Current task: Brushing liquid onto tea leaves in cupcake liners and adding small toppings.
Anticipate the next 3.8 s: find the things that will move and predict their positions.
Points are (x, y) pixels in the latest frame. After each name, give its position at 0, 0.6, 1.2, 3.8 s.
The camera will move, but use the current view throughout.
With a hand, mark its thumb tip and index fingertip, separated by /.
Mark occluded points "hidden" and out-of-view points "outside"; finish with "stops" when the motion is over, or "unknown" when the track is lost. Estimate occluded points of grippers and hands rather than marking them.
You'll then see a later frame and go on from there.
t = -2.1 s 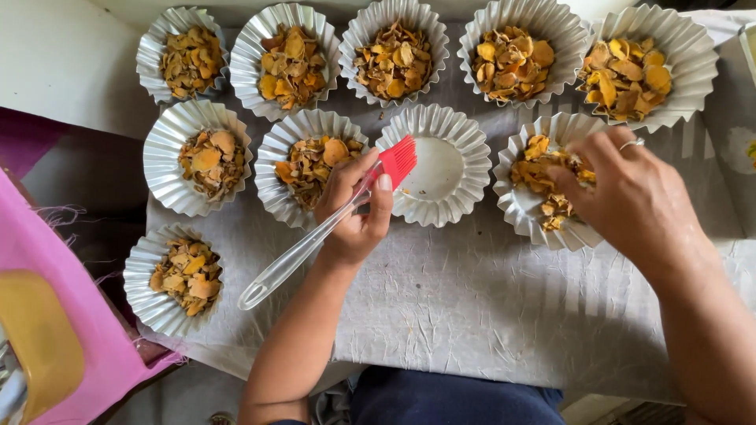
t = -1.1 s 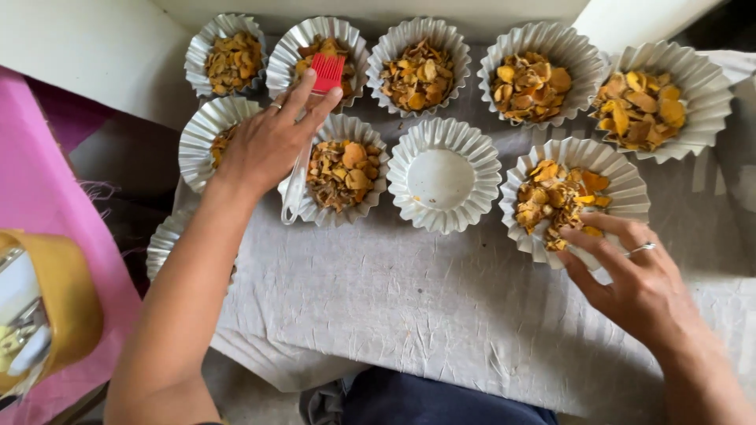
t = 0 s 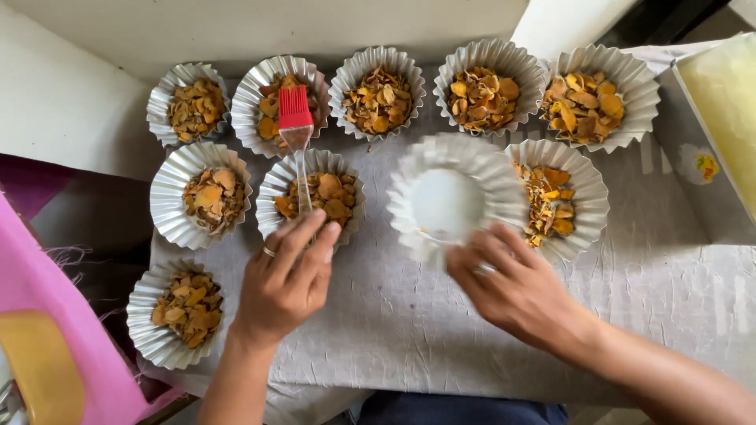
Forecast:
empty fluted metal tin: (456, 201) (735, 319) (727, 341) (727, 341)
fluted metal tin with turmeric slices: (550, 199) (537, 201) (419, 195) (417, 192)
bunch of dried turmeric slices: (546, 203) (530, 206) (408, 201) (395, 208)
left hand: (328, 248)/(342, 229) (484, 227)/(484, 228) (400, 239)/(401, 237) (467, 269)/(482, 259)
right hand: (461, 261)/(457, 258) (701, 352)/(690, 347) (628, 318)/(657, 304) (598, 273)/(610, 284)

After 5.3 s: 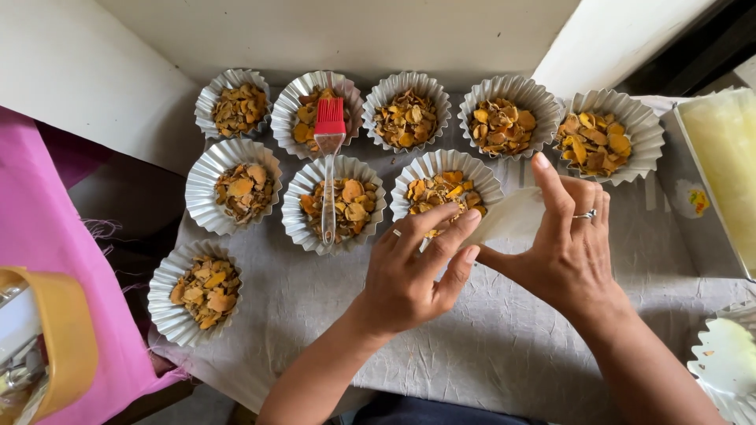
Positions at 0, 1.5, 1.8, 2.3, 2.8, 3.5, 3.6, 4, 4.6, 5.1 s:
small clear plastic pouch: (506, 222) (497, 230) (492, 227) (488, 223) (506, 201) (501, 191) (501, 189) (496, 194) (513, 182) (499, 190)
bunch of dried turmeric slices: (444, 195) (444, 195) (444, 195) (444, 195) (444, 195) (452, 196) (446, 188) (476, 178) (461, 215) (449, 173)
left hand: (474, 250)/(472, 215) (478, 243)/(497, 249) (466, 238)/(498, 222) (481, 247)/(482, 224) (430, 220)/(437, 198) (436, 203)/(440, 190) (448, 195)/(445, 185) (472, 191)/(485, 156) (436, 206)/(453, 197) (449, 179)/(457, 164)
right hand: (466, 244)/(544, 165) (472, 239)/(503, 177) (463, 245)/(491, 172) (472, 251)/(473, 188) (491, 226)/(505, 170) (484, 226)/(501, 158) (483, 226)/(501, 155) (476, 231)/(499, 155) (488, 217)/(520, 147) (479, 229)/(503, 156)

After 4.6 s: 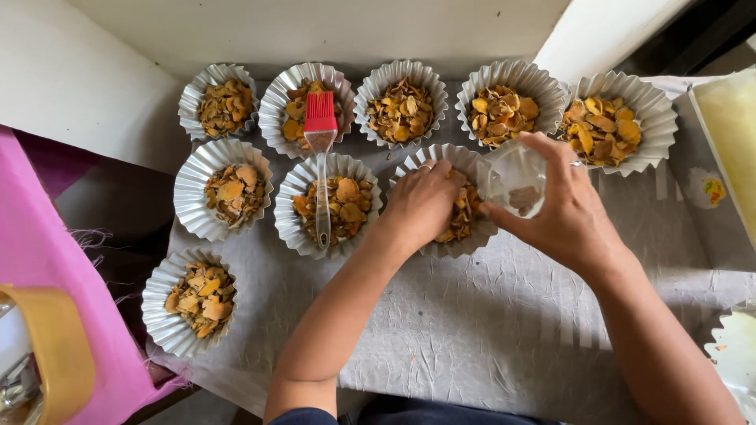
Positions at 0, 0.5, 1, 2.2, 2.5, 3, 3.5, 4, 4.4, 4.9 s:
small clear plastic pouch: (515, 179) (500, 190) (491, 199) (572, 156) (600, 156) (556, 176) (536, 187) (500, 205) (523, 190) (504, 197)
bunch of dried turmeric slices: (461, 213) (445, 175) (467, 193) (446, 209) stops
left hand: (434, 203)/(452, 194) (445, 182)/(454, 165) (466, 194)/(459, 183) (519, 230)/(520, 224) (503, 247)/(519, 222) (509, 241)/(527, 215) (515, 250)/(531, 240) (490, 219)/(480, 213) (419, 221)/(433, 212) (446, 224)/(435, 210)
right hand: (488, 218)/(522, 142) (479, 231)/(503, 152) (468, 238)/(492, 157) (529, 191)/(601, 114) (545, 187)/(643, 115) (519, 208)/(581, 126) (505, 222)/(551, 140) (490, 244)/(514, 161) (503, 239)/(539, 146) (489, 243)/(505, 160)

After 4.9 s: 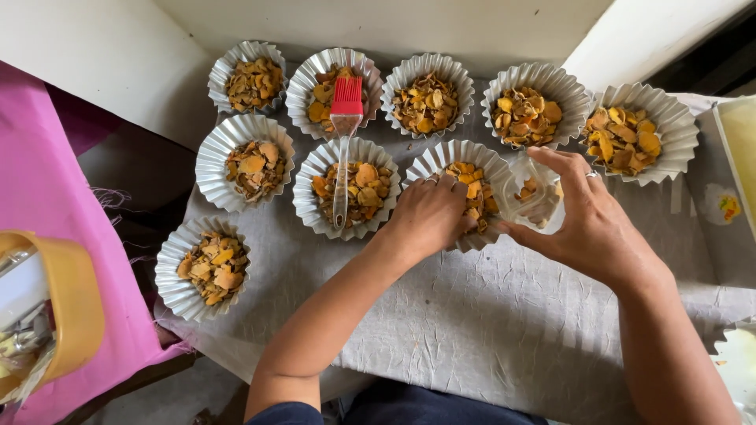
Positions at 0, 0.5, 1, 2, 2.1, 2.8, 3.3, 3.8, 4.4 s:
small clear plastic pouch: (527, 192) (528, 191) (511, 191) (572, 159) (569, 162) (535, 176) (507, 188) (542, 175) (528, 181)
bunch of dried turmeric slices: (472, 197) (473, 193) (500, 181) (473, 190) (473, 190) (468, 182) (488, 187) (484, 191) (458, 175)
left hand: (462, 218)/(453, 204) (436, 198)/(442, 211) (502, 187)/(496, 169) (448, 214)/(465, 209) (447, 231)/(463, 216) (444, 201)/(451, 201) (502, 194)/(506, 166) (469, 210)/(471, 182) (468, 191)/(466, 181)
right hand: (508, 236)/(531, 156) (508, 231)/(530, 155) (490, 230)/(520, 155) (521, 191)/(611, 107) (518, 194)/(606, 109) (504, 215)/(554, 126) (494, 223)/(524, 143) (511, 211)/(567, 124) (510, 218)/(541, 133)

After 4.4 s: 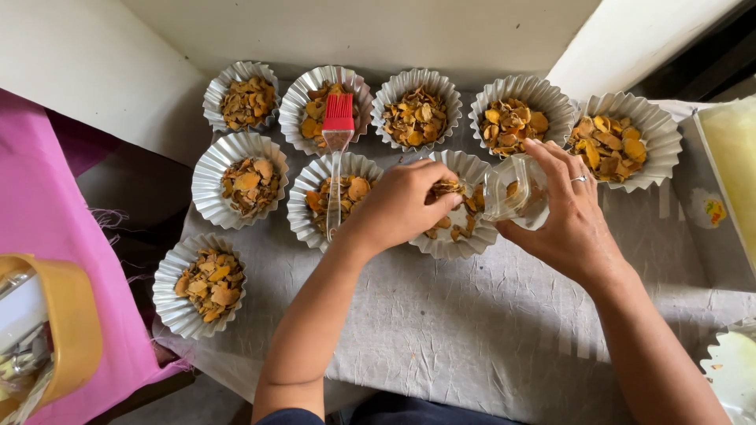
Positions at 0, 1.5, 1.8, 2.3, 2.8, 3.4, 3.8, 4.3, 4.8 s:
small clear plastic pouch: (515, 191) (514, 191) (512, 193) (504, 195) (489, 199) (492, 199) (499, 199) (496, 219) (507, 222)
bunch of dried turmeric slices: (446, 188) (511, 187) (505, 190) (496, 192) (482, 194) (487, 190) (503, 189) (498, 221) (504, 227)
left hand: (456, 203)/(454, 193) (469, 235)/(471, 205) (451, 222)/(457, 216) (453, 183)/(458, 163) (479, 203)/(475, 163) (478, 201)/(481, 195) (501, 237)/(494, 196) (503, 254)/(495, 234) (522, 270)/(516, 229)
right hand: (500, 228)/(525, 145) (499, 229)/(526, 143) (497, 232)/(519, 146) (493, 230)/(509, 156) (477, 235)/(498, 161) (477, 230)/(502, 159) (480, 226)/(514, 152) (483, 246)/(502, 192) (497, 232)/(529, 190)

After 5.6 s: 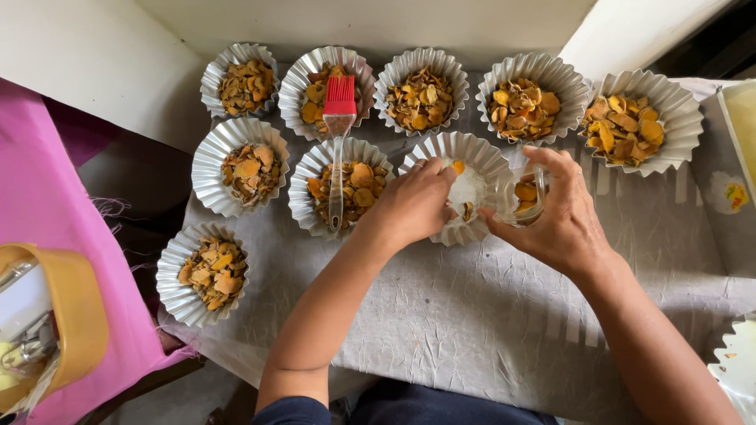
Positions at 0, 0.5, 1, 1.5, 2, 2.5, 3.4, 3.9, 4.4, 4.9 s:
small clear plastic pouch: (520, 195) (513, 198) (502, 199) (518, 188) (529, 184) (525, 184) (515, 196) (502, 133) (511, 141) (513, 148)
bunch of dried turmeric slices: (524, 195) (519, 198) (504, 195) (522, 188) (531, 185) (527, 185) (519, 205) (501, 144) (509, 146) (511, 151)
left hand: (444, 215)/(447, 188) (434, 200)/(444, 197) (481, 196)/(488, 192) (472, 171)/(489, 158) (436, 201)/(448, 201) (448, 181)/(459, 182) (501, 209)/(509, 196) (452, 165)/(454, 130) (474, 179)/(469, 145) (485, 192)/(482, 157)
right hand: (484, 214)/(529, 145) (486, 225)/(520, 167) (473, 233)/(508, 159) (485, 216)/(528, 151) (493, 208)/(539, 146) (492, 210)/(533, 147) (478, 225)/(534, 145) (556, 159)/(546, 160) (553, 158)/(554, 161) (560, 162)/(563, 168)

